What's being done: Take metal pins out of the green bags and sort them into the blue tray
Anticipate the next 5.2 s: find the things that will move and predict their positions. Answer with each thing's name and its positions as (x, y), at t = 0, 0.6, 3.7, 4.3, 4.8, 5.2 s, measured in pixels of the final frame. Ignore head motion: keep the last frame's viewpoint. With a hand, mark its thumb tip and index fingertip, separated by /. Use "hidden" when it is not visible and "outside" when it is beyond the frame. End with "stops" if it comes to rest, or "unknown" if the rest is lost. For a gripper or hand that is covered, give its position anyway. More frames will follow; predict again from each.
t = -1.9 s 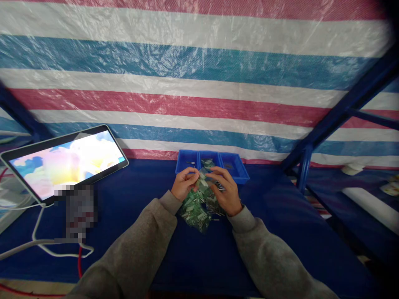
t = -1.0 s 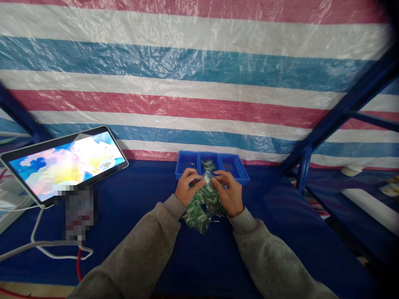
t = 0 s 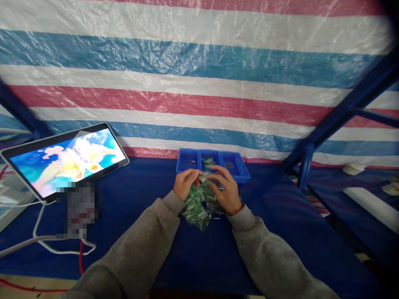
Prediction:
small green plastic bag: (203, 177) (202, 181) (209, 175) (212, 175) (207, 173) (208, 176)
left hand: (199, 172)/(203, 174) (199, 174)/(197, 169) (182, 253)/(197, 251) (206, 181)/(212, 173) (203, 179)/(201, 168) (205, 181)/(206, 175)
right hand: (211, 181)/(207, 177) (214, 181)/(205, 176) (216, 175)/(215, 173) (217, 173)/(216, 168) (213, 178)/(214, 172) (216, 177)/(212, 170)

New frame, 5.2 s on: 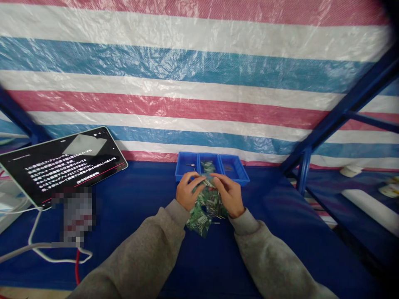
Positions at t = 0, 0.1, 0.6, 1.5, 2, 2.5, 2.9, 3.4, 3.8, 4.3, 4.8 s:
small green plastic bag: (208, 179) (207, 178) (212, 170) (207, 166) stops
pile of green bags and pins: (204, 211) (204, 211) (204, 211) (203, 207) (204, 204) (208, 202) (206, 201) stops
left hand: (205, 185)/(206, 179) (203, 181)/(204, 182) (191, 176)/(193, 174) (197, 204)/(197, 185) (204, 223)/(205, 193) (205, 220)/(203, 190) (205, 218)/(203, 190) (204, 215)/(203, 190) (203, 213)/(198, 202) (197, 200)/(197, 200) (195, 194)/(195, 197)
right hand: (216, 181)/(211, 174) (218, 180)/(211, 175) (219, 176)/(221, 168) (209, 220)/(205, 203) (209, 218)/(205, 193) (215, 213)/(222, 189) (212, 212)/(217, 189) (211, 209)/(217, 187) unknown

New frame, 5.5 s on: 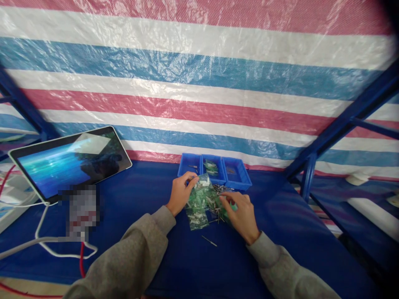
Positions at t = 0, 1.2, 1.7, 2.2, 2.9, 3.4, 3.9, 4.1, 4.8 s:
small green plastic bag: (203, 182) (208, 174) (207, 185) (206, 183) (196, 173) (195, 172) (195, 173) (195, 172) (201, 177)
thin metal pin: (209, 241) (209, 241) (209, 241) (209, 241) (202, 252) (214, 238) (214, 238) (216, 241) hidden
left hand: (198, 179)/(199, 179) (203, 177)/(201, 170) (205, 185)/(205, 183) (201, 180)/(201, 181) (193, 175)/(193, 178) (192, 175)/(192, 178) (192, 174)/(192, 178) (192, 175)/(191, 178) (196, 178)/(195, 177)
right hand: (221, 197)/(222, 195) (217, 175)/(214, 166) (213, 183)/(212, 179) (215, 184)/(210, 180) (200, 260)/(197, 250) (227, 234)/(228, 231) (221, 224)/(220, 225) (224, 243)/(218, 241) (207, 175)/(206, 177)

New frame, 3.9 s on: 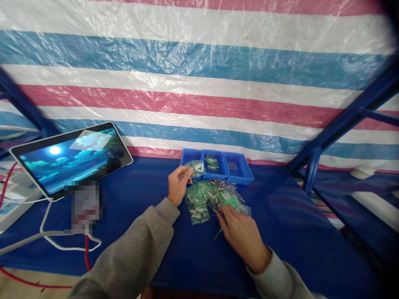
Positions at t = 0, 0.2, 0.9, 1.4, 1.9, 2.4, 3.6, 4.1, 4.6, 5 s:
small green plastic bag: (196, 168) (196, 167) (202, 173) (208, 169) (205, 173) (209, 169) (212, 176) (207, 176) (209, 177) (207, 175)
left hand: (193, 170)/(193, 173) (193, 170)/(192, 173) (197, 174)/(196, 172) (202, 178)/(206, 171) (201, 176)/(201, 172) (206, 173)/(203, 167) (209, 186)/(211, 175) (200, 176)/(199, 170) (203, 181)/(205, 173) (202, 177)/(199, 171)
right hand: (223, 218)/(221, 219) (225, 237)/(219, 235) (208, 170)/(207, 172) (218, 172)/(215, 167) (212, 176)/(210, 174) (218, 174)/(215, 169) (217, 176)/(217, 174) (218, 175)/(216, 170) (215, 177)/(213, 173) (219, 177)/(213, 169)

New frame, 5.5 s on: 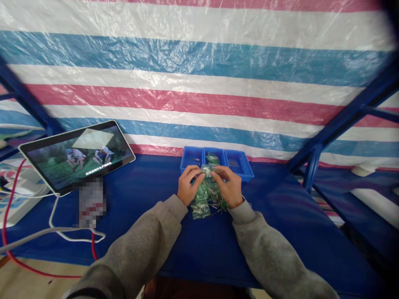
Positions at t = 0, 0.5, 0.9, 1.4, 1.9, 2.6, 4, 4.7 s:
small green plastic bag: (207, 172) (204, 173) (212, 159) stops
small green plastic bag: hidden hidden hidden (200, 210) (200, 201) (204, 169) (204, 173) (207, 174)
left hand: (204, 176)/(205, 174) (200, 171)/(200, 169) (194, 168)/(196, 167) (196, 174)/(199, 175) (192, 170)/(193, 171) (201, 173)/(202, 173) (203, 174)/(202, 172) (206, 176)/(205, 173)
right hand: (213, 173)/(213, 169) (213, 176)/(208, 170) (221, 167)/(224, 157) (207, 193)/(207, 191) (201, 199)/(203, 195) (212, 167)/(211, 168) (213, 174)/(206, 168) (214, 172)/(211, 170)

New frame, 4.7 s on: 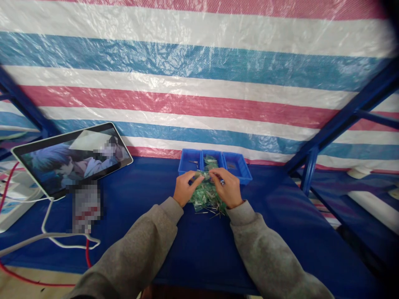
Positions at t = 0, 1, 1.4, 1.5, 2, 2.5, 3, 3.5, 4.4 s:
small green plastic bag: (206, 177) (203, 176) (205, 178) (205, 178) (203, 176) (204, 178) (204, 173) (204, 175) (211, 164)
left hand: (205, 179)/(203, 176) (198, 173)/(200, 172) (203, 179)/(205, 176) (204, 179)/(204, 178) (204, 180)/(203, 174) (200, 175)/(201, 174) (202, 177)/(201, 172) (203, 178)/(202, 177) (191, 169)/(192, 167)
right hand: (213, 175)/(209, 173) (212, 177)/(209, 172) (212, 177)/(211, 176) (211, 177)/(210, 177) (209, 178)/(208, 180) (212, 179)/(206, 175) (217, 176)/(210, 167) (208, 178)/(209, 180) (216, 173)/(217, 172)

